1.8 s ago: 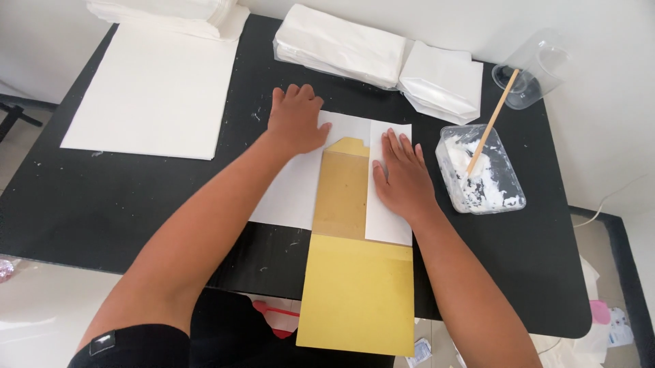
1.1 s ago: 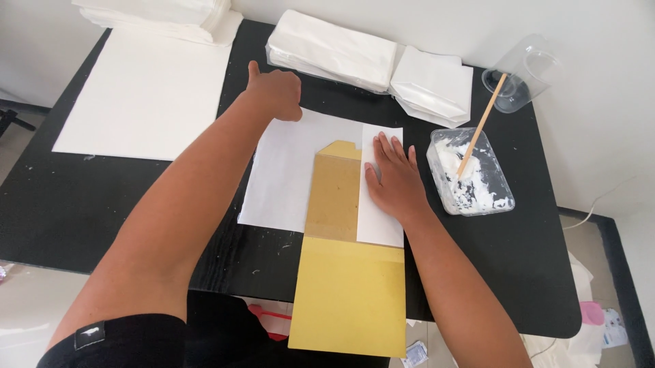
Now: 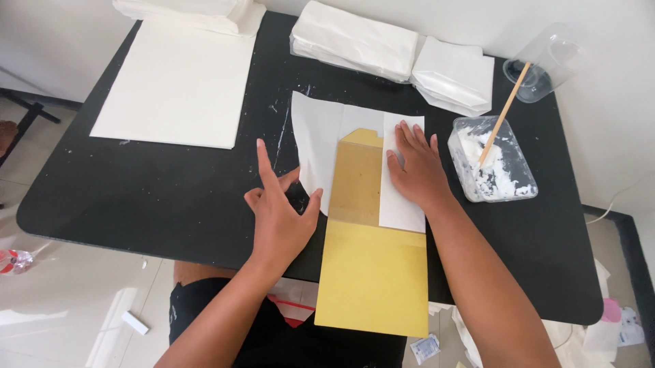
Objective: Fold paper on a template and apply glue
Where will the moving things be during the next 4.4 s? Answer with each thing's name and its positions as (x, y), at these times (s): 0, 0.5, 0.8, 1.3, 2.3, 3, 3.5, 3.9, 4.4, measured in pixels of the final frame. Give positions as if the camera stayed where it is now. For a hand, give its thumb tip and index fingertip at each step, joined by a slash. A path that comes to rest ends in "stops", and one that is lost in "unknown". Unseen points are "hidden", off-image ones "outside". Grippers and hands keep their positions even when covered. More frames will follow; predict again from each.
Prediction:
white paper sheet: (323, 159) (337, 149) (363, 150) (372, 157) (381, 157) (376, 168) (376, 167) stops
left hand: (316, 198)/(261, 144) (327, 203)/(282, 146) (355, 206)/(330, 150) (372, 208)/(360, 158) (381, 197)/(386, 185) (386, 132)/(387, 114) (389, 121)/(390, 111) (390, 130)/(392, 116) (396, 182)/(393, 157)
right hand: (389, 152)/(396, 129) (398, 153)/(396, 127) (400, 155)/(395, 126) stops

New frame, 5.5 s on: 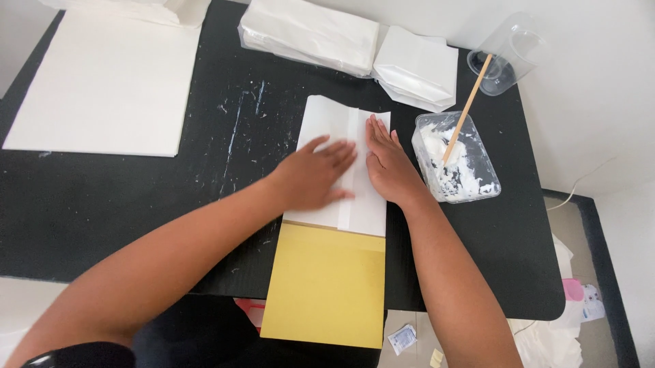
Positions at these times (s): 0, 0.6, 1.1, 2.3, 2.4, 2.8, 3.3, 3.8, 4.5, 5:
white paper sheet: (342, 166) (343, 166) (342, 165) (316, 165) (316, 167) (315, 166) (316, 164) (307, 161) stops
left hand: (356, 195)/(355, 158) (352, 180)/(355, 153) (361, 165)/(360, 137) (325, 167)/(324, 138) (332, 147)/(328, 121) (325, 224)/(326, 181) (287, 134)/(292, 134) (295, 129)/(317, 129) (317, 170)/(337, 146) (316, 179)/(333, 154)
right hand: (372, 156)/(365, 123) (373, 156)/(366, 124) (373, 155)/(367, 123) (348, 156)/(346, 141) (346, 156)/(345, 144) (348, 155)/(346, 146) (353, 155)/(348, 137) (348, 145)/(342, 130) (339, 149)/(333, 150) (340, 154)/(340, 163)

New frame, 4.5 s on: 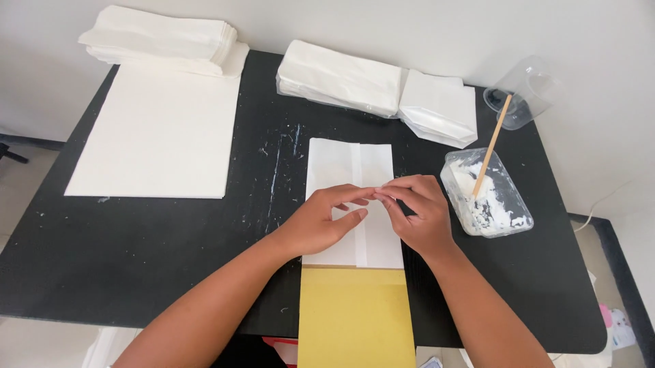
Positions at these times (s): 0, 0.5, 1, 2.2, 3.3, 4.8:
left hand: (365, 212)/(380, 188) (364, 221)/(377, 195) (362, 199)/(371, 188) (327, 182)/(319, 168) (327, 181)/(329, 166) (380, 201)/(361, 179)
right hand: (381, 190)/(377, 191) (379, 193)/(379, 202) (394, 182)/(395, 181) (378, 184)/(381, 176) (377, 183)/(386, 174) (384, 200)/(372, 174)

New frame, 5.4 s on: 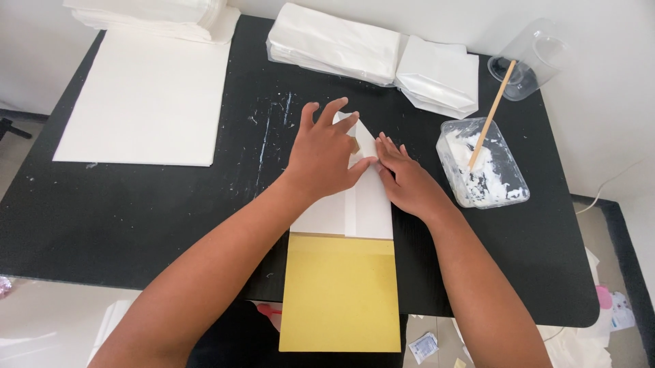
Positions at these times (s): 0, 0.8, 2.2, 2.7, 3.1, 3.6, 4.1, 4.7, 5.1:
left hand: (370, 162)/(352, 154) (366, 177)/(356, 162) (337, 182)/(341, 153) (342, 191)/(348, 163) (338, 203)/(345, 174) (335, 205)/(343, 181) (329, 175)/(333, 168) (346, 165)/(347, 136) (338, 188)/(341, 176)
right hand: (378, 166)/(375, 141) (377, 165)/(375, 144) (368, 163)/(375, 142) (360, 160)/(376, 141) (352, 161)/(377, 141) (340, 176)/(373, 141) (341, 181)/(375, 137) (363, 159)/(377, 140) (368, 156)/(377, 140)

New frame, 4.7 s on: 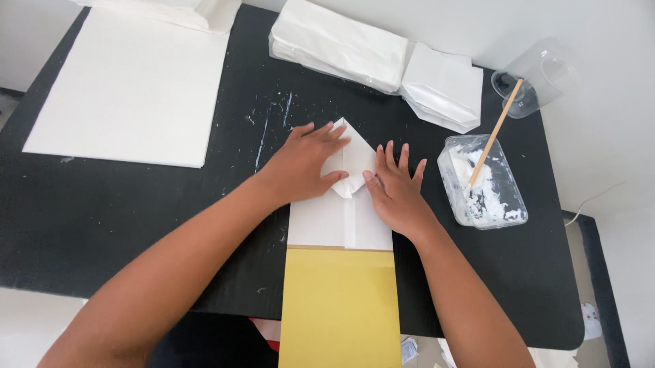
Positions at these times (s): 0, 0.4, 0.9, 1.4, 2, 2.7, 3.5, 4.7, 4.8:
left hand: (346, 177)/(348, 146) (338, 203)/(340, 189) (349, 198)/(351, 191) (345, 198)/(351, 191) (331, 215)/(336, 203) (332, 182)/(339, 174) (349, 202)/(348, 132) (348, 214)/(357, 135) (348, 214)/(358, 136)
right hand: (364, 171)/(378, 151) (369, 169)/(378, 151) (370, 167)/(378, 148) (369, 168)/(378, 149) (344, 186)/(378, 153) (342, 199)/(375, 145) (347, 183)/(380, 144) (382, 163)/(397, 127) (370, 171)/(384, 133)

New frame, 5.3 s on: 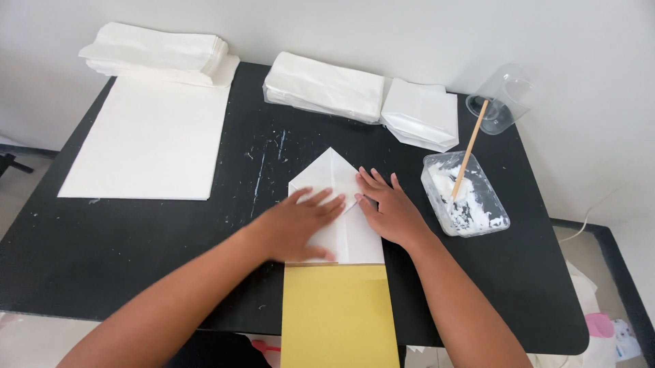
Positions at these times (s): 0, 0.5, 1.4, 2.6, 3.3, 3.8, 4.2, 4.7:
white paper sheet: (333, 209) (333, 210) (330, 210) (334, 213) (332, 218) (332, 227) stops
yellow cardboard template: (337, 289) (337, 289) (337, 289) (328, 295) (324, 302) (324, 310) stops
left hand: (338, 259)/(344, 210) (339, 191)/(339, 160) (311, 244)/(320, 230) (324, 207)/(326, 198) (328, 219)/(332, 205) (328, 208)/(333, 199) (328, 213)/(334, 206) (330, 212)/(337, 201)
right hand: (356, 198)/(355, 179) (351, 204)/(356, 178) (359, 203)/(350, 183) (340, 215)/(336, 214) (343, 211)/(338, 210) (344, 201)/(341, 197) (345, 196)/(346, 186) (355, 194)/(373, 190)

